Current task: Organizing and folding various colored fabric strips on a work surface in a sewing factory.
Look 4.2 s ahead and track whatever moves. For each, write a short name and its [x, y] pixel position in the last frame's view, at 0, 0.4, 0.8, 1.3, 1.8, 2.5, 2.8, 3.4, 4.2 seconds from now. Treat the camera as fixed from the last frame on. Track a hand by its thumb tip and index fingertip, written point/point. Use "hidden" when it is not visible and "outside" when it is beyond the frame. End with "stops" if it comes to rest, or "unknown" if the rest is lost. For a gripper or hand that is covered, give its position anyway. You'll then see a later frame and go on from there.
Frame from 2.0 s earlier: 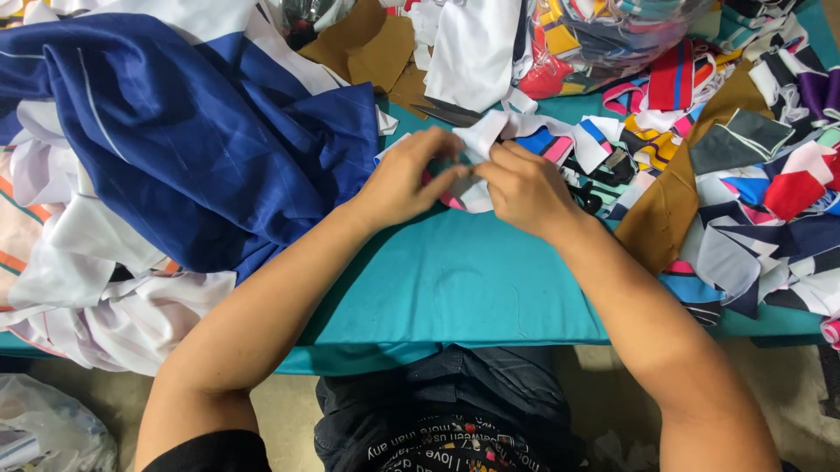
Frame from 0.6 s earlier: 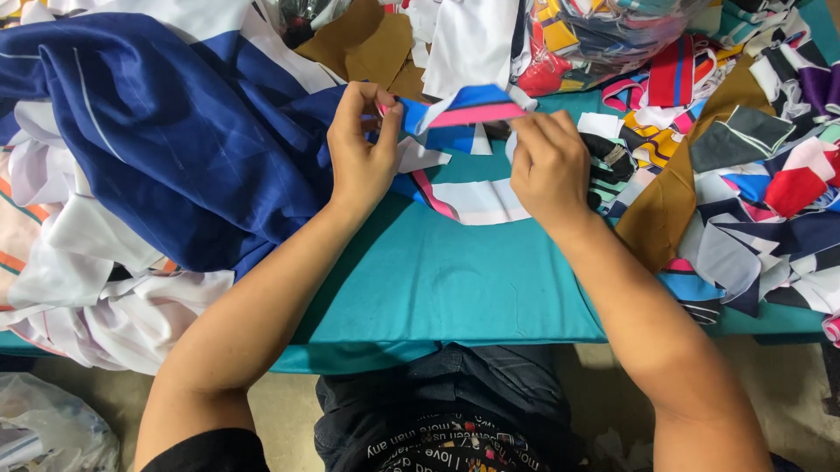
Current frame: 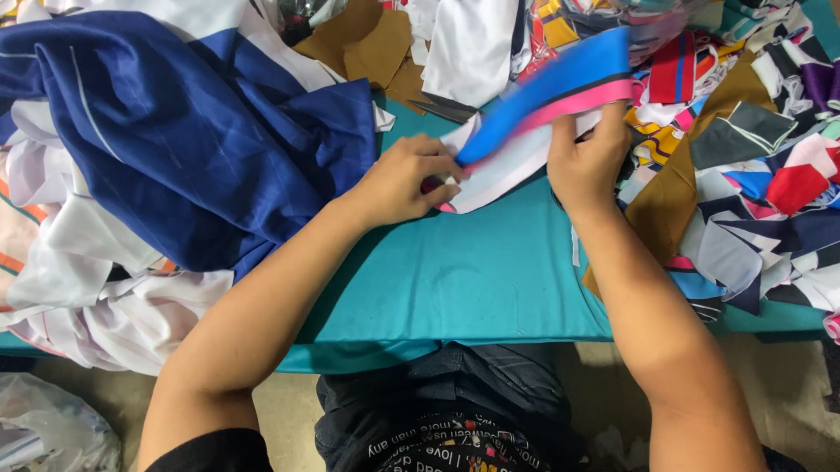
blue, pink and white striped fabric strip: [538, 111] [583, 160] [489, 209] [482, 206] [474, 185] [445, 167] [473, 154] [507, 179] [486, 186]
left hand: [457, 190]/[460, 183] [491, 200]/[494, 185] [463, 169]/[482, 130] [457, 158]/[453, 148] [423, 125]/[434, 114] [352, 101]/[364, 73] [381, 110]/[392, 85] [463, 206]/[467, 188] [474, 196]/[476, 131]
right hand: [570, 106]/[586, 76] [598, 77]/[596, 73] [478, 150]/[469, 142] [493, 192]/[480, 203] [461, 195]/[480, 222] [502, 209]/[485, 214] [521, 190]/[498, 161] [514, 179]/[497, 121] [505, 213]/[468, 190]

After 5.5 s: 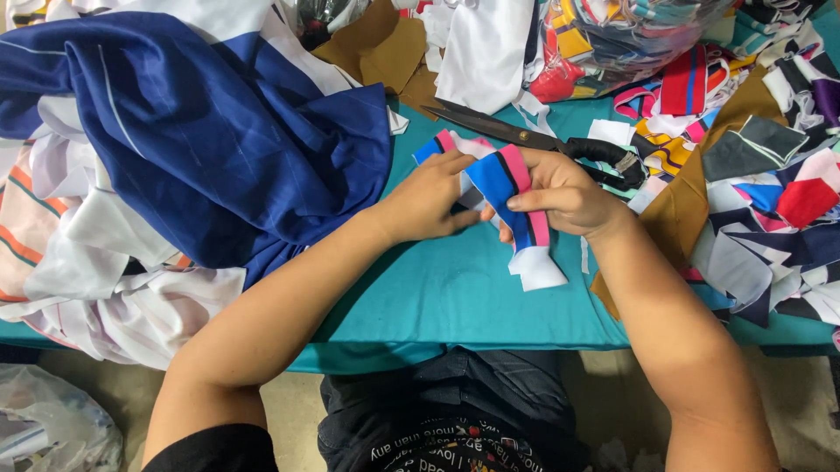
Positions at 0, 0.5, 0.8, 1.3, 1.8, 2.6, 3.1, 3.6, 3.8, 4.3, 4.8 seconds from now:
blue, pink and white striped fabric strip: [501, 194] [477, 179] [468, 175] [472, 181] [467, 162] [472, 182] [460, 188] [463, 193] [466, 195] [469, 188] [459, 192]
left hand: [480, 214]/[485, 185] [448, 166]/[459, 154] [445, 165]/[447, 163] [439, 164]/[439, 163] [412, 148]/[418, 122] [480, 191]/[494, 158] [451, 169]/[464, 171] [460, 180]/[468, 180] [472, 177]/[477, 180] [465, 166]/[478, 174] [473, 172]/[477, 182]
right hand: [506, 206]/[488, 188] [488, 186]/[487, 156] [493, 174]/[494, 169] [485, 192]/[486, 195] [495, 172]/[502, 191] [481, 183]/[503, 199] [501, 162]/[498, 155] [480, 193]/[472, 160] [480, 193]/[478, 182] [486, 192]/[485, 175] [477, 198]/[473, 179]

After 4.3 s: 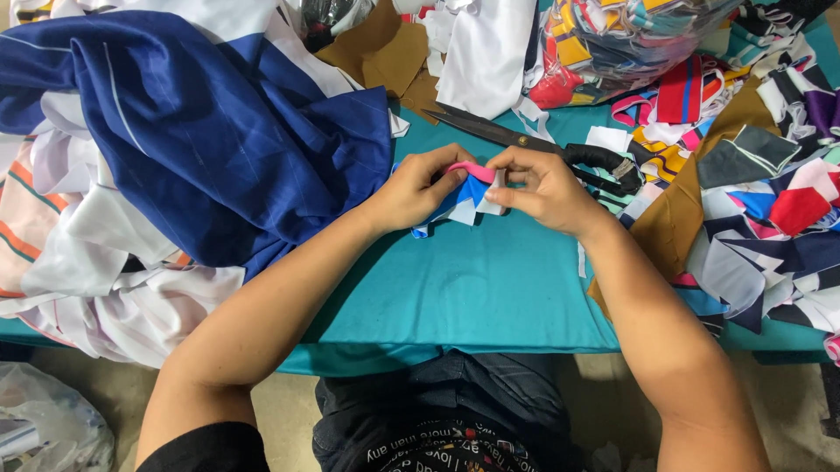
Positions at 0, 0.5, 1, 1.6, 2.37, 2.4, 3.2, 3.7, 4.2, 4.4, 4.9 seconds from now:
blue, pink and white striped fabric strip: [469, 191] [458, 195] [463, 193] [450, 182] [460, 197] [460, 197] [460, 207] [459, 207] [469, 207] stops
left hand: [465, 170]/[477, 178] [472, 175]/[476, 186] [454, 162]/[471, 164] [435, 156]/[458, 156] [456, 176]/[470, 182] [456, 178]/[469, 183] [467, 195]/[474, 193] [469, 196]/[476, 192] [474, 189]/[483, 181] [475, 189]/[484, 181] [475, 192]/[477, 184]
right hand: [485, 195]/[484, 179] [477, 202]/[472, 182] [497, 174]/[484, 168] [509, 154]/[522, 122] [504, 170]/[498, 154] [505, 172]/[497, 155] [496, 171]/[492, 154] [497, 174]/[487, 166] [510, 151]/[506, 146] [500, 153]/[496, 151] [485, 172]/[480, 169]

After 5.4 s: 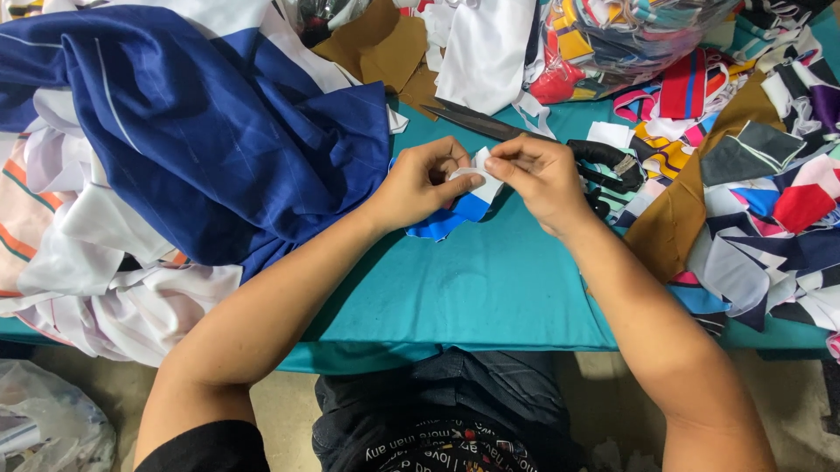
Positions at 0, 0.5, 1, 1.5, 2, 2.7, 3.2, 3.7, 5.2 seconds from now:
blue, pink and white striped fabric strip: [465, 203] [463, 205] [465, 208] [496, 160] [509, 152] [499, 158] [517, 150] [540, 148] [557, 152]
left hand: [477, 182]/[471, 179] [476, 183]/[466, 175] [474, 197]/[479, 169] [466, 186]/[465, 186] [446, 180]/[440, 175] [377, 162]/[358, 180] [382, 168]/[381, 170] [376, 164]/[375, 159] [404, 162]/[408, 170]
right hand: [488, 157]/[487, 153] [476, 179]/[477, 172] [482, 179]/[479, 178] [568, 111]/[559, 102] [617, 100]/[616, 92] [659, 108]/[649, 100] [699, 120]/[698, 108] [723, 119]/[734, 112] [735, 121]/[734, 115]

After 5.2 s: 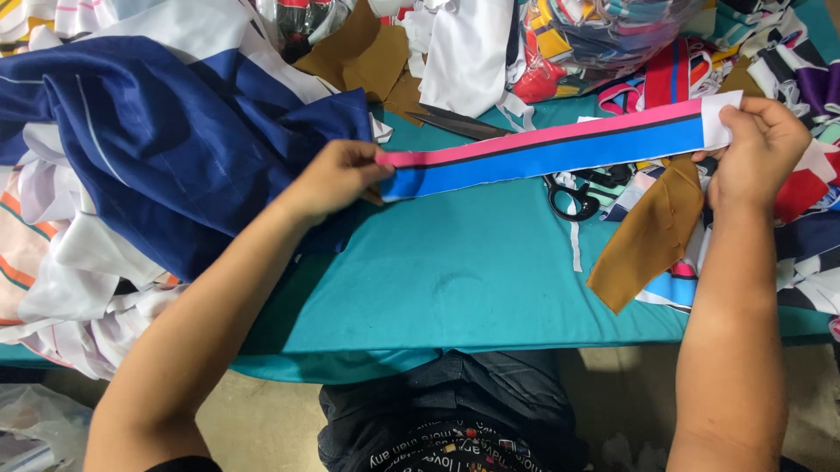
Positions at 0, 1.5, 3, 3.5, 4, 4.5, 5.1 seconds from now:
blue, pink and white striped fabric strip: [545, 151] [470, 189] [475, 187] [481, 186] [457, 195] [463, 194] [448, 185]
left hand: [392, 170]/[397, 177] [384, 190]/[389, 194] [385, 194]/[392, 193] [385, 196]/[388, 198] [390, 200]/[390, 198] [395, 192]/[398, 182] [402, 158]/[413, 153]
right hand: [724, 109]/[723, 104] [515, 146]/[519, 133] [397, 190]/[391, 187] [407, 207]/[396, 182] [577, 233]/[569, 169] [577, 178]/[535, 163] [477, 186]/[471, 163]

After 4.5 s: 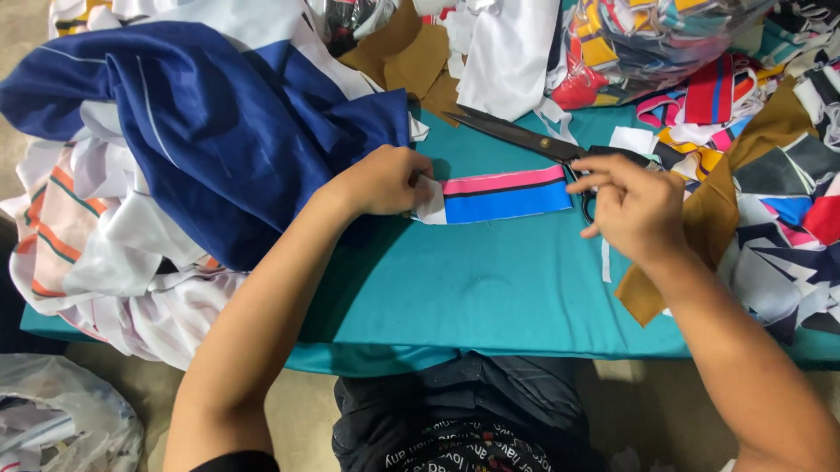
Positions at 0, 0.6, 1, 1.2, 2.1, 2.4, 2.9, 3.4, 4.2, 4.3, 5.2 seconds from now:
blue, pink and white striped fabric strip: [496, 197] [485, 186] [480, 173] [485, 175] [492, 172] [489, 171] [495, 165] [515, 161] [511, 184] stops
left hand: [428, 190]/[432, 181] [444, 157]/[456, 152] [431, 143]/[445, 138] [431, 163]/[452, 130] [440, 168]/[448, 159] [431, 165]/[438, 156] [435, 160]/[448, 145] [447, 193]/[453, 186] [454, 220]/[460, 200] stops
right hand: [616, 186]/[574, 169] [510, 189]/[506, 166] [521, 177]/[519, 172] [535, 173]/[525, 173] [554, 166]/[540, 158] [561, 162]/[550, 157] [560, 163]/[548, 156] [580, 130]/[593, 107] [573, 146]/[578, 118] [574, 147]/[577, 118] [570, 144]/[576, 141]

